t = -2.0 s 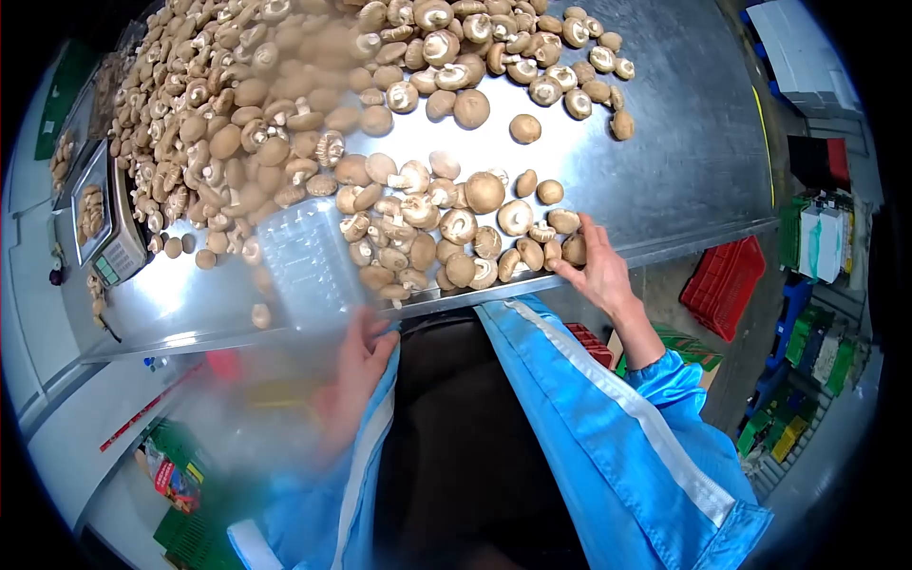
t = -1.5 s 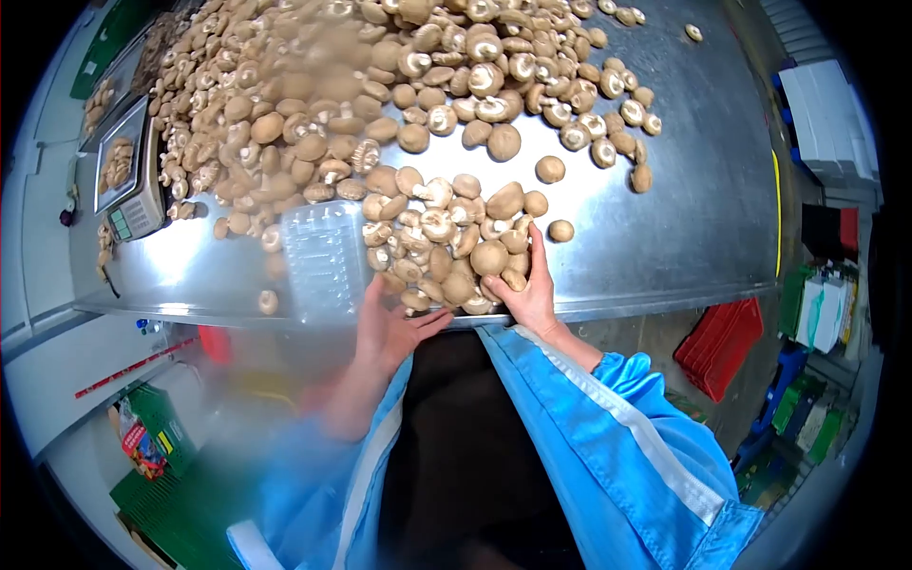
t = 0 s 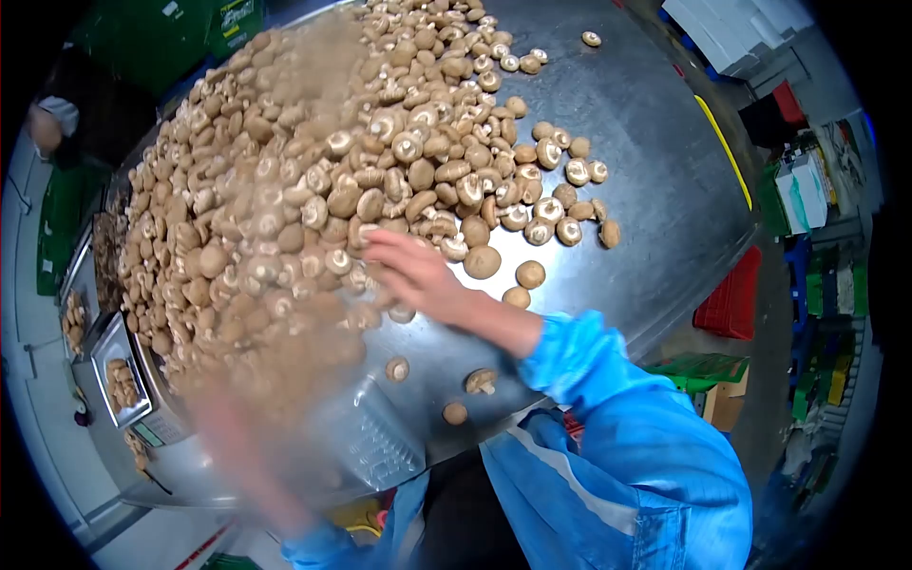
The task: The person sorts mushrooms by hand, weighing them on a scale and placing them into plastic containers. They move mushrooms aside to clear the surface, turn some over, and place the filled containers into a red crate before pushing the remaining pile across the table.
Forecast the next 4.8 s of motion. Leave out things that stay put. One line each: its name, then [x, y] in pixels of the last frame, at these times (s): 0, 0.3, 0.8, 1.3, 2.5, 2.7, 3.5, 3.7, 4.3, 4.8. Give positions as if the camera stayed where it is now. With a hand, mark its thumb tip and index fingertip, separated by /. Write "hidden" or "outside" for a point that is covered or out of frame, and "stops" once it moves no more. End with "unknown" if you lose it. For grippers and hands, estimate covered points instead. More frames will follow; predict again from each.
pile of brown mushrooms: [328, 199] [321, 159] [306, 161] [284, 205] [275, 268] [290, 266] [283, 298] [275, 282] [238, 231] [222, 235]
clear plastic container: [370, 435] [370, 435] [370, 435] [370, 435] [370, 435] [370, 435] [370, 435] [370, 435] [370, 435] [350, 445]
left hand: [221, 418]/[204, 402] [247, 482]/[237, 480] [272, 464]/[273, 465] [294, 490]/[297, 489] [287, 487]/[294, 487] [288, 486]/[294, 485] [287, 490]/[294, 486] [289, 489]/[292, 487] [306, 485]/[303, 491] [299, 480]/[300, 485]
right hand: [388, 273]/[369, 250] [619, 204]/[626, 188] [518, 182]/[521, 158] [337, 229]/[340, 183] [340, 335]/[321, 304] [508, 317]/[512, 279] [461, 339]/[468, 299] [381, 315]/[386, 279] [174, 318]/[167, 285] [402, 434]/[373, 426]

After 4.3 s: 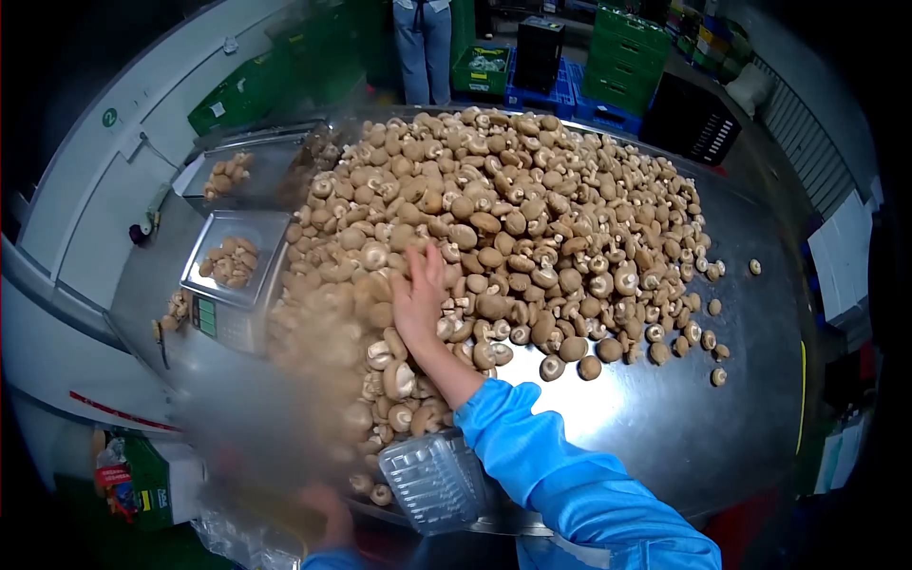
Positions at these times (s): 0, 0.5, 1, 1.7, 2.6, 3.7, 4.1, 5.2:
pile of brown mushrooms: [470, 256] [495, 257] [524, 247] [525, 235] [578, 252] [530, 248] [531, 260] [544, 262]
left hand: [318, 477]/[309, 479] [317, 469]/[312, 473] [315, 469]/[315, 464] [309, 466]/[311, 463] [320, 465]/[317, 469] [301, 469]/[307, 472] stops
right hand: [396, 276]/[410, 248] [505, 493]/[493, 475] [517, 490]/[506, 478] [494, 309]/[498, 285] [712, 315]/[711, 306] [551, 272]/[568, 250] [525, 268]/[527, 243] [632, 302]/[625, 305]

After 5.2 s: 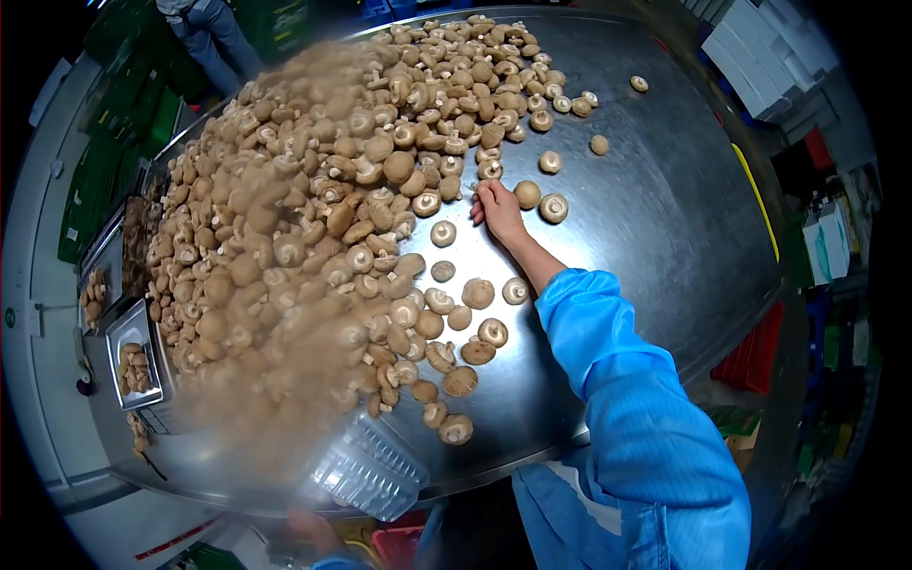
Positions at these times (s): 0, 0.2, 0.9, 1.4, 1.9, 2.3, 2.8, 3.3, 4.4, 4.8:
left hand: [288, 498]/[294, 499] [286, 498]/[293, 497] [311, 503]/[300, 500] [304, 500]/[293, 497] [307, 497]/[296, 494] [303, 492]/[291, 489] [304, 490]/[294, 488] [301, 490]/[297, 491] [293, 499]/[299, 499] [288, 493]/[293, 495]
right hand: [478, 188]/[473, 194] [492, 187]/[482, 195] [748, 330]/[738, 335] [717, 350]/[727, 344] [708, 340]/[720, 342] [701, 342]/[722, 341] [701, 346]/[720, 336] [707, 344]/[728, 346] [704, 334]/[724, 332] [709, 338]/[724, 345]

